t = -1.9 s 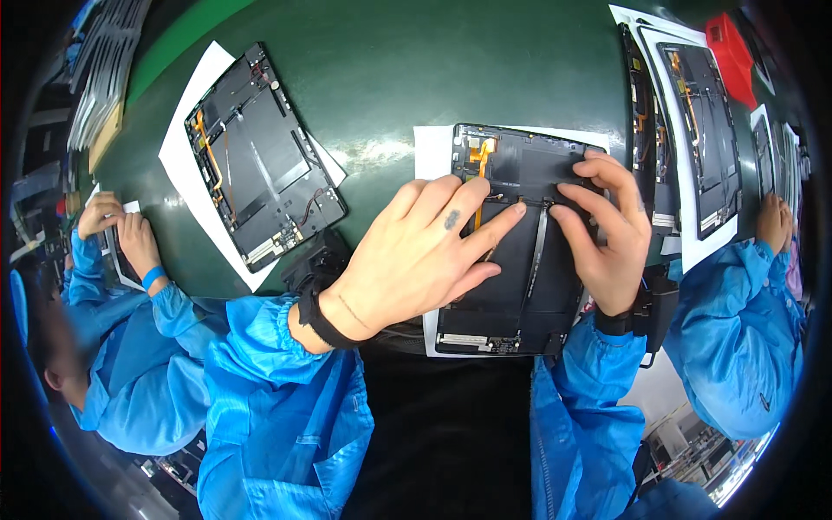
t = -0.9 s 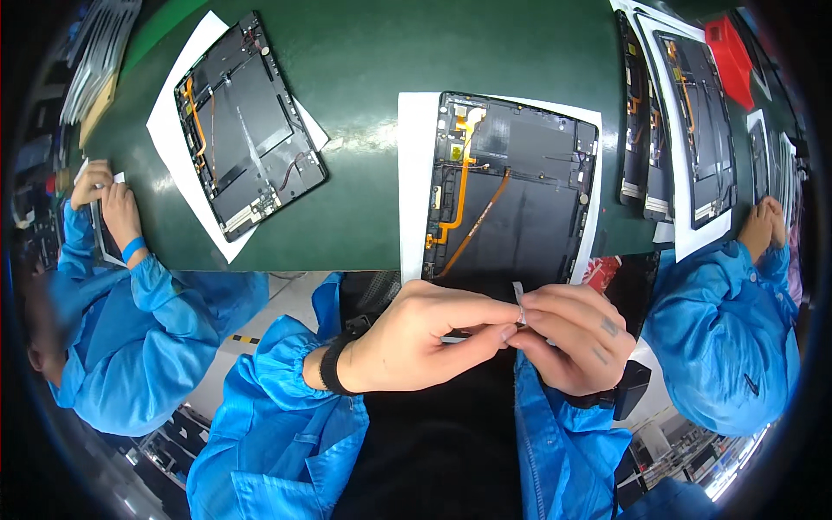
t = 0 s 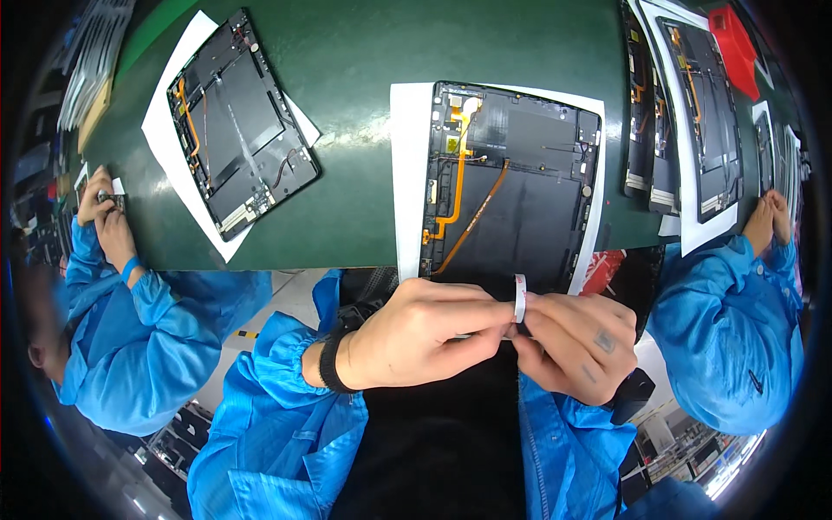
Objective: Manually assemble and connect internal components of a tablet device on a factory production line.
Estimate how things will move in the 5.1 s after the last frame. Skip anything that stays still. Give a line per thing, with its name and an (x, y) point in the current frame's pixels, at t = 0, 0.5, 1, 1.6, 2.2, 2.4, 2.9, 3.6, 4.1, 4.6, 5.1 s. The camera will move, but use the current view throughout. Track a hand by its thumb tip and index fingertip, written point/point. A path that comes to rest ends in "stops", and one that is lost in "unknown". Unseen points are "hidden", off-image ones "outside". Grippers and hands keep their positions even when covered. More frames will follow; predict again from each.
black ribbon cable: (516, 325) (520, 328) (524, 331) (495, 353) (519, 298) (527, 277) (515, 248) (515, 247) (516, 245) (514, 247) (511, 251)
white backing strip: (520, 298) (517, 287) (540, 322) (661, 265) hidden hidden hidden hidden hidden hidden hidden
left hand: (497, 330)/(510, 317) (500, 334)/(516, 319) (481, 357)/(502, 347) (445, 396)/(477, 395) (472, 326)/(494, 282) (463, 317)/(487, 270) (455, 305)/(489, 302) (455, 319)/(493, 300) (464, 307)/(503, 278) (491, 283)/(523, 226) (453, 297)/(445, 271)
right hand: (519, 328)/(526, 312) (512, 307)/(528, 304) (556, 293)/(566, 293) (661, 290)/(665, 279) (538, 323)/(535, 307) (560, 255)/(559, 237) (545, 190)/(551, 178) (542, 192)/(547, 177) (541, 192)/(548, 176) (544, 189)/(550, 173) (525, 204)/(546, 144)

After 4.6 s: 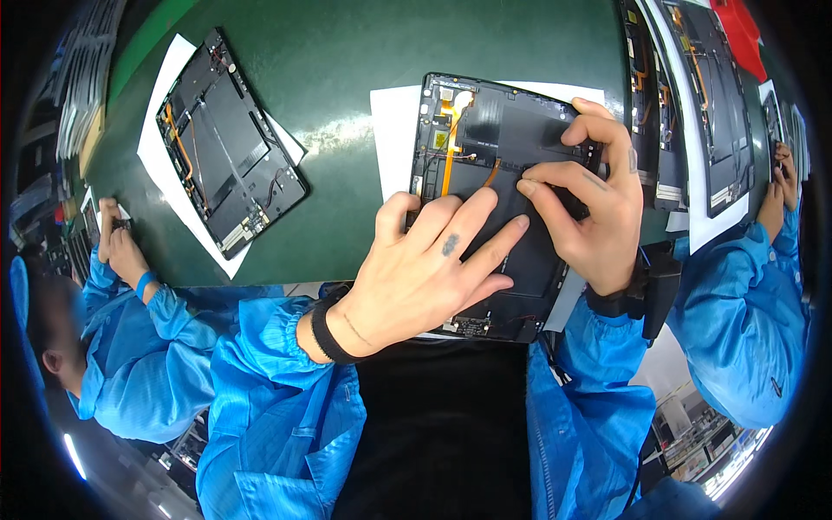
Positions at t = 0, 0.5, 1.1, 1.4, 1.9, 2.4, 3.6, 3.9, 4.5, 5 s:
black tablet chassis: (501, 204) (495, 206) (498, 221) (319, 136) (215, 152) (192, 153) stops
white paper sheet: (394, 146) (394, 146) (406, 181) (447, 214) (303, 182) (277, 197) stops
black tablet chassis: (711, 104) (711, 104) (711, 104) (711, 104) (723, 96) (717, 93) (489, 203) (484, 214) (468, 201) (468, 201)
white paper sheet: (712, 226) (712, 226) (712, 226) (712, 226) (725, 220) (682, 158) (391, 228) (399, 241) (368, 180) (368, 180)
thin copper flex cable: hidden hidden hidden hidden hidden hidden (456, 229) (449, 237) (455, 246) (453, 246)
left hand: (489, 284)/(517, 227) (446, 305)/(436, 279) (429, 308)/(436, 265) (251, 239)/(243, 186) (188, 231)/(186, 211) (532, 321)/(560, 287) (420, 321)/(421, 276) (412, 320)/(403, 296) (460, 268)/(481, 269) (441, 277)/(463, 259)
right hand: (538, 186)/(543, 170) (519, 203)/(536, 140) (651, 231)/(655, 207) (697, 257)/(715, 202) (734, 234)/(734, 215) (704, 221)/(701, 202) (526, 197)/(527, 166) (484, 174)/(486, 157) (474, 290)/(460, 275) (472, 271)/(457, 250)

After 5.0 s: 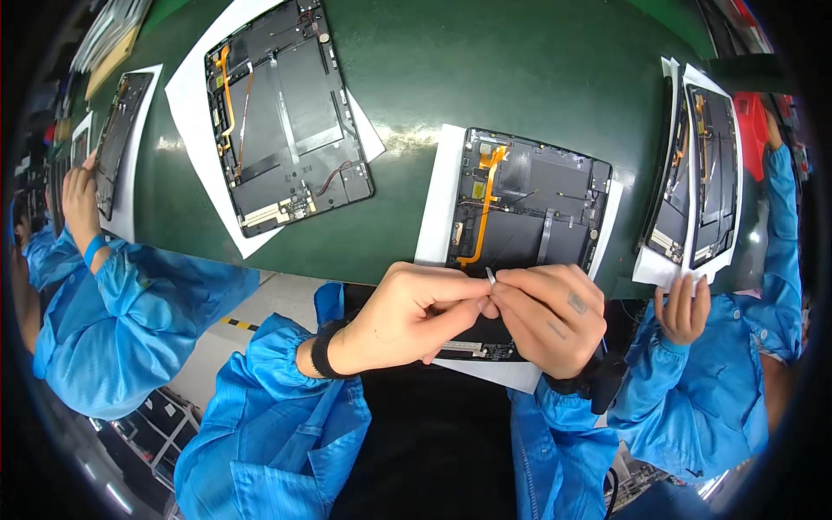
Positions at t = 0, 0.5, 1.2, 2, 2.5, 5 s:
black ribbon cable: (545, 240) (545, 240) (545, 240) (545, 240) (545, 240) (533, 330)
thin copper flex cable: (490, 279) (484, 277) (496, 297) (496, 256) (495, 256) (493, 235)
left hand: (474, 306)/(496, 293) (460, 312)/(487, 301) (483, 306)/(482, 300) (459, 308)/(474, 265) (447, 325)/(476, 280) (487, 356)/(521, 336)
right hand: (500, 305)/(500, 283) (547, 287)/(549, 281) (508, 307)/(513, 278) (531, 226)/(537, 215) (530, 226)/(534, 217) (541, 331)/(553, 330)

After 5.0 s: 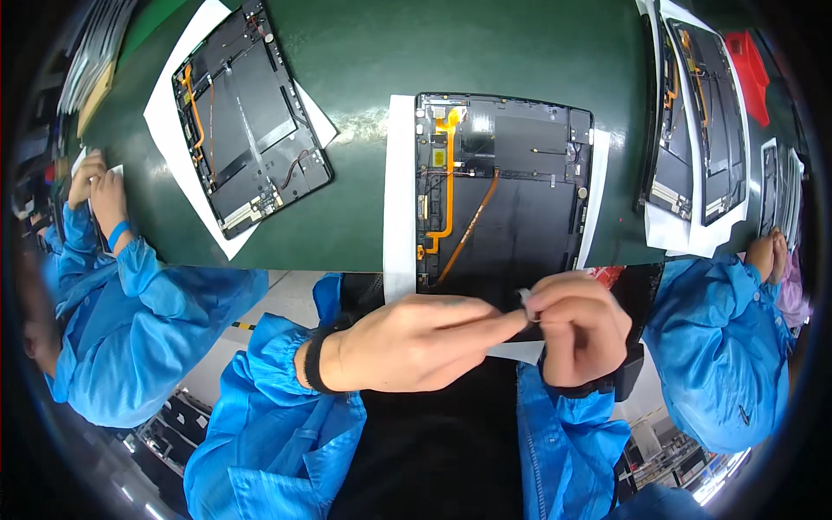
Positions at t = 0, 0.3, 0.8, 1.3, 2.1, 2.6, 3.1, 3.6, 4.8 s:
black tablet chassis: (502, 212) (502, 212) (502, 212) (502, 212) (493, 217) (490, 213) stops
black ribbon cable: (526, 309) (504, 355) (497, 369) (514, 380) (507, 258) (503, 256) (501, 256) (502, 254) (497, 250)
white backing strip: (526, 302) (567, 296) hidden hidden hidden hidden hidden hidden hidden
left hand: (478, 341)/(512, 316) (436, 384)/(478, 380) (424, 400)/(471, 398) (466, 368)/(483, 331) (447, 315)/(489, 305) (448, 318)/(490, 315) (449, 318)/(487, 310) (453, 313)/(492, 284) (472, 240)/(491, 185)
right hand: (534, 310)/(547, 309) (613, 268)/(612, 267) (640, 313)/(641, 304) (504, 367)/(501, 356) (532, 195)/(542, 187) (524, 188)/(534, 177) (524, 188)/(533, 176) (524, 191)/(530, 177) (520, 185)/(526, 148)

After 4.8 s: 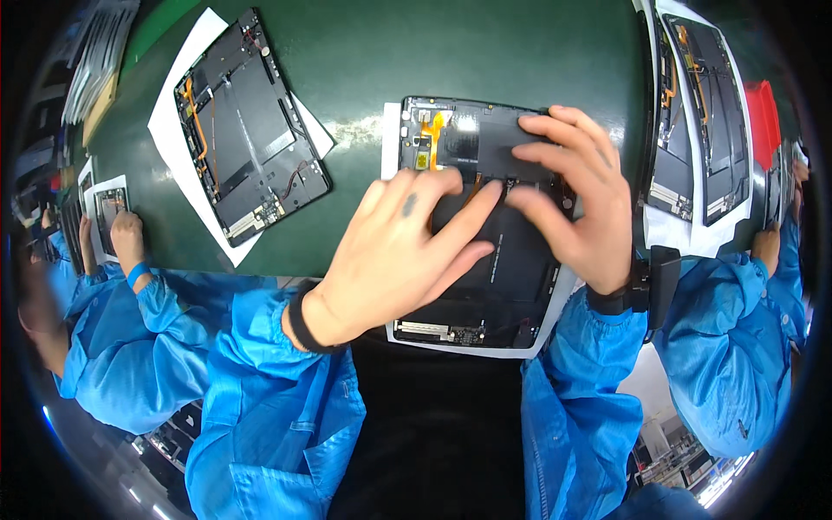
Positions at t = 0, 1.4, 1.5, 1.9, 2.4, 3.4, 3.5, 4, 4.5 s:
black tablet chassis: (484, 221) (236, 120) (232, 114) (222, 115) stops
white paper sheet: (391, 146) (316, 201) (299, 205) (283, 228) stops
black tablet chassis: (715, 117) (715, 117) (715, 117) (718, 123) (733, 136) (505, 232) (505, 231) stops
white paper sheet: (712, 234) (712, 234) (712, 234) (710, 243) (736, 260) (478, 96) stops
black ribbon cable: (497, 260) hidden hidden hidden hidden (217, 131) stops
thin copper flex cable: hidden (698, 123) hidden hidden hidden (470, 256) (471, 255) (460, 271) (458, 272)
left hand: (472, 250)/(490, 195) (192, 192)/(206, 183) (188, 189)/(196, 171) (175, 201)/(152, 168) (314, 221)/(301, 159) (412, 292)/(403, 237) (383, 278)/(387, 236) (469, 285)/(490, 287) (458, 298)/(476, 287)
right hand: (519, 194)/(525, 157) (691, 271)/(700, 246) (696, 267)/(711, 234) (686, 257)/(701, 229) (723, 253)/(725, 247) (512, 209)/(518, 180) (510, 204)/(514, 181) (485, 312)/(475, 304) (481, 296)/(474, 275)

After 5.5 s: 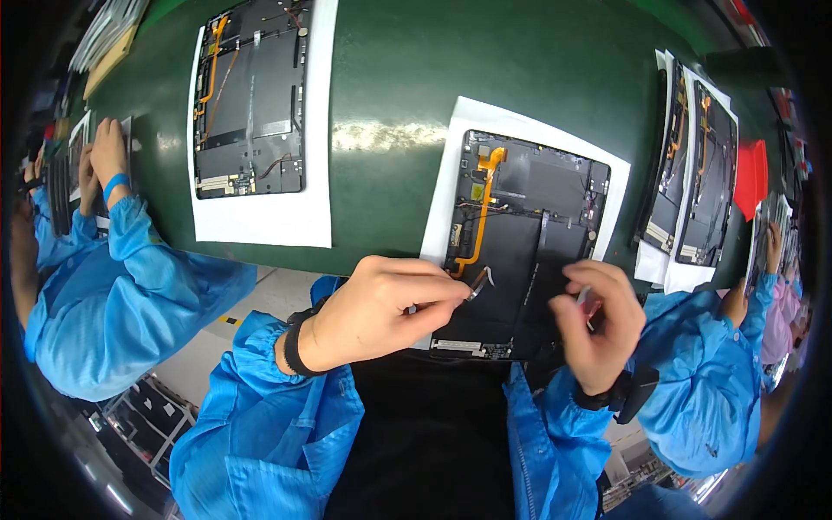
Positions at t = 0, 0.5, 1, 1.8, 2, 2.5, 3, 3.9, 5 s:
thin copper flex cable: (480, 282) (474, 294) (484, 292) (490, 260) (491, 259) (491, 254) (491, 255) (504, 231) (490, 256)
black ribbon cable: (532, 276) (532, 276) (532, 276) (532, 276) (532, 276) (532, 276) (532, 276) (532, 276) (535, 334)
left hand: (448, 304)/(461, 294) (446, 320)/(459, 310) (475, 312)/(480, 302) (452, 297)/(473, 264) (451, 301)/(473, 272) (445, 302)/(472, 279) (445, 298)/(481, 275) (469, 284)/(504, 242) (519, 363)/(533, 350)
right hand: (559, 294)/(576, 276) (571, 270)/(580, 259) (563, 322)/(578, 289) (530, 234)/(533, 217) (526, 227)/(533, 216) (527, 221)/(533, 214) (527, 223)/(532, 214) (525, 219)/(532, 208) (518, 359)/(531, 356)

